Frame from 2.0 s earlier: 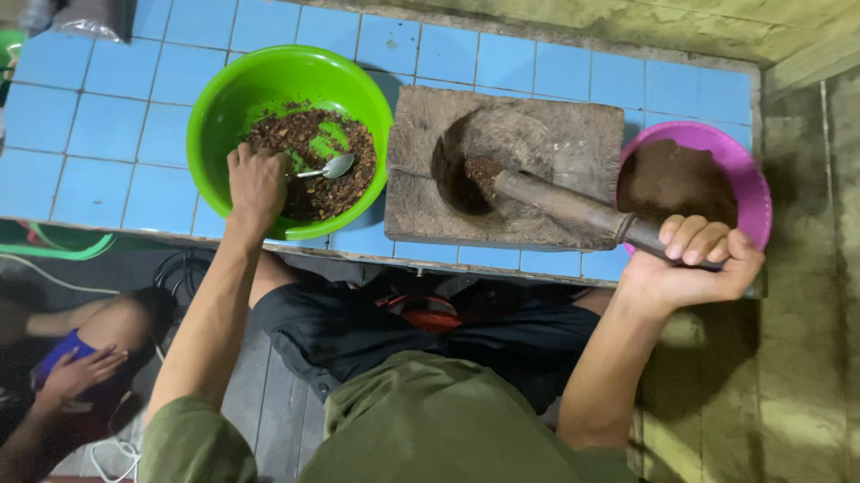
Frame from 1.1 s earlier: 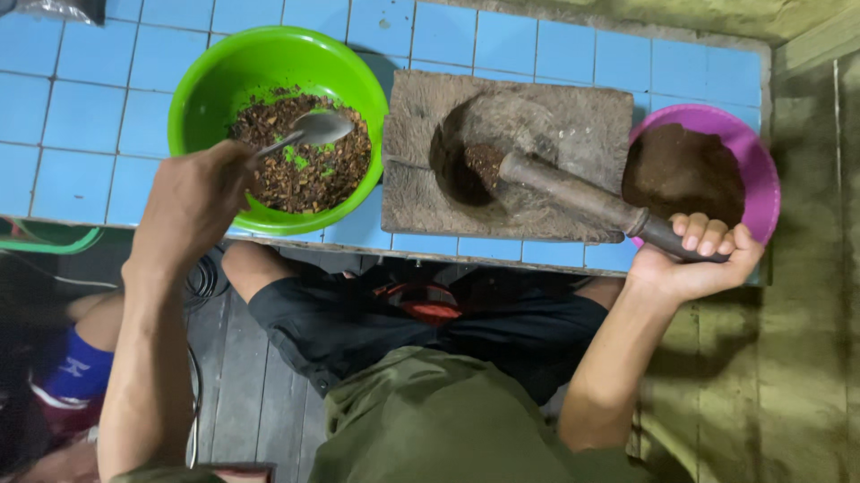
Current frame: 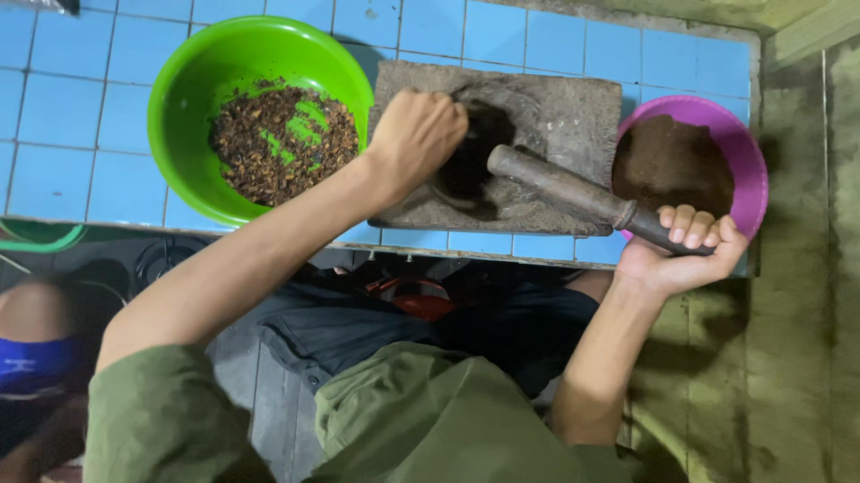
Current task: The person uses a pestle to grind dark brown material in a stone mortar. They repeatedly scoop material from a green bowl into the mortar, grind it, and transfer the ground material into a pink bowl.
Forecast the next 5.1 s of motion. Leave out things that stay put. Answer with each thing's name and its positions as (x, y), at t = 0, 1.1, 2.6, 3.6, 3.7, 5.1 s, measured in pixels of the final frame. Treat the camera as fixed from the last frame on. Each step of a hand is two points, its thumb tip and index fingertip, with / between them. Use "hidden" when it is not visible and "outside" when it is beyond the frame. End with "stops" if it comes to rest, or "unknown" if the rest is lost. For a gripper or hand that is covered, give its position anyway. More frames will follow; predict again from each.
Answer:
metal spoon: hidden (451, 163) (467, 155) (455, 167) (461, 168) hidden
left hand: (448, 126)/(433, 133) (444, 149)/(417, 156) (450, 151)/(456, 145) (464, 142)/(445, 164) (464, 148)/(444, 168) (468, 153)/(458, 157)

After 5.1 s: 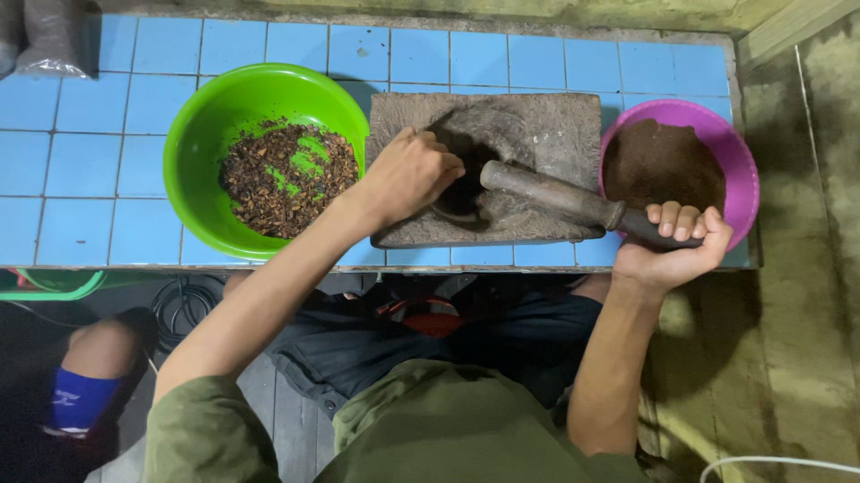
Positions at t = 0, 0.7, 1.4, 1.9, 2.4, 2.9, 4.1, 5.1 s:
metal spoon: hidden (463, 187) hidden hidden hidden (441, 161) (268, 187) (273, 207)
long dark wooden pestle: (587, 207) (587, 206) (587, 208) (587, 206) (588, 205) (588, 206) (589, 210) (555, 195)
left hand: (461, 173)/(453, 177) (464, 174)/(453, 188) (454, 161)/(443, 164) (453, 174)/(450, 174) (466, 173)/(464, 170) (444, 160)/(440, 158) (250, 184)/(246, 187) (400, 156)/(369, 117)
right hand: (709, 216)/(698, 237) (709, 215)/(698, 236) (707, 217)/(696, 237) (708, 216)/(697, 237) (710, 215)/(698, 237) (710, 216)/(699, 237) (710, 213)/(699, 240) (629, 172)/(619, 211)

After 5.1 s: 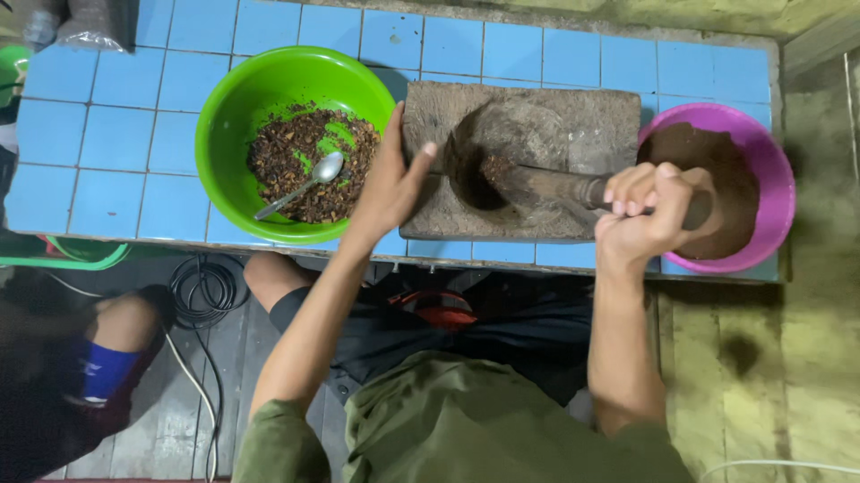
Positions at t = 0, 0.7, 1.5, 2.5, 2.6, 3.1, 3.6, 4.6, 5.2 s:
long dark wooden pestle: (589, 190) (583, 211) (553, 204) (535, 204) (542, 201) (547, 206) (579, 217) (572, 202) (580, 209)
left hand: (434, 141)/(404, 101) (419, 135)/(403, 85) (421, 140)/(406, 88) (416, 138)/(404, 90) (416, 139)/(403, 90) (415, 141)/(402, 92) (412, 141)/(401, 95) (424, 138)/(412, 86) (420, 141)/(411, 85)
right hand: (670, 170)/(656, 210) (654, 191)/(654, 226) (588, 194)/(594, 231) (555, 199)/(561, 237) (572, 195)/(575, 226) (569, 196)/(573, 231) (629, 205)/(638, 242) (595, 175)/(594, 216) (604, 181)/(612, 225)

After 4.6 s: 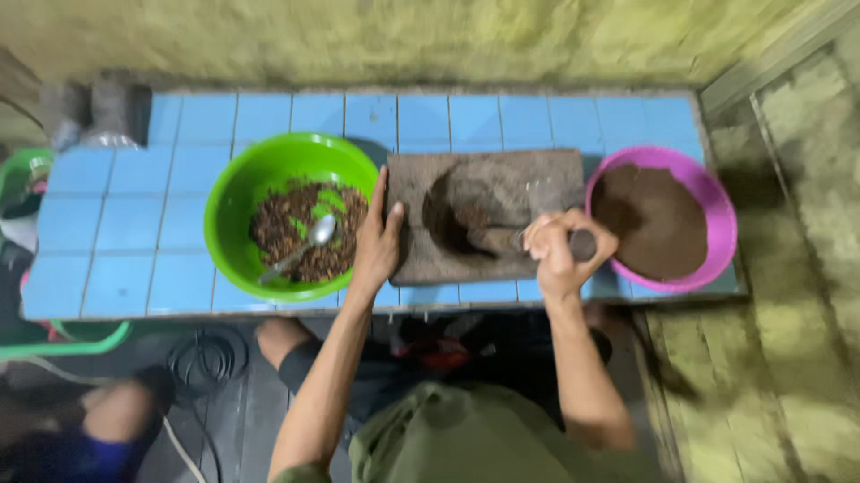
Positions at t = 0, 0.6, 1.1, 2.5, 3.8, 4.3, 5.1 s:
long dark wooden pestle: (527, 240) (531, 245) (513, 230) (506, 229) (519, 237) stops
right hand: (541, 216)/(546, 250) (546, 221)/(558, 256) (529, 209)/(538, 238) (516, 217)/(523, 244) (537, 218)/(546, 243) (524, 227)/(537, 255) (532, 224)/(542, 254)

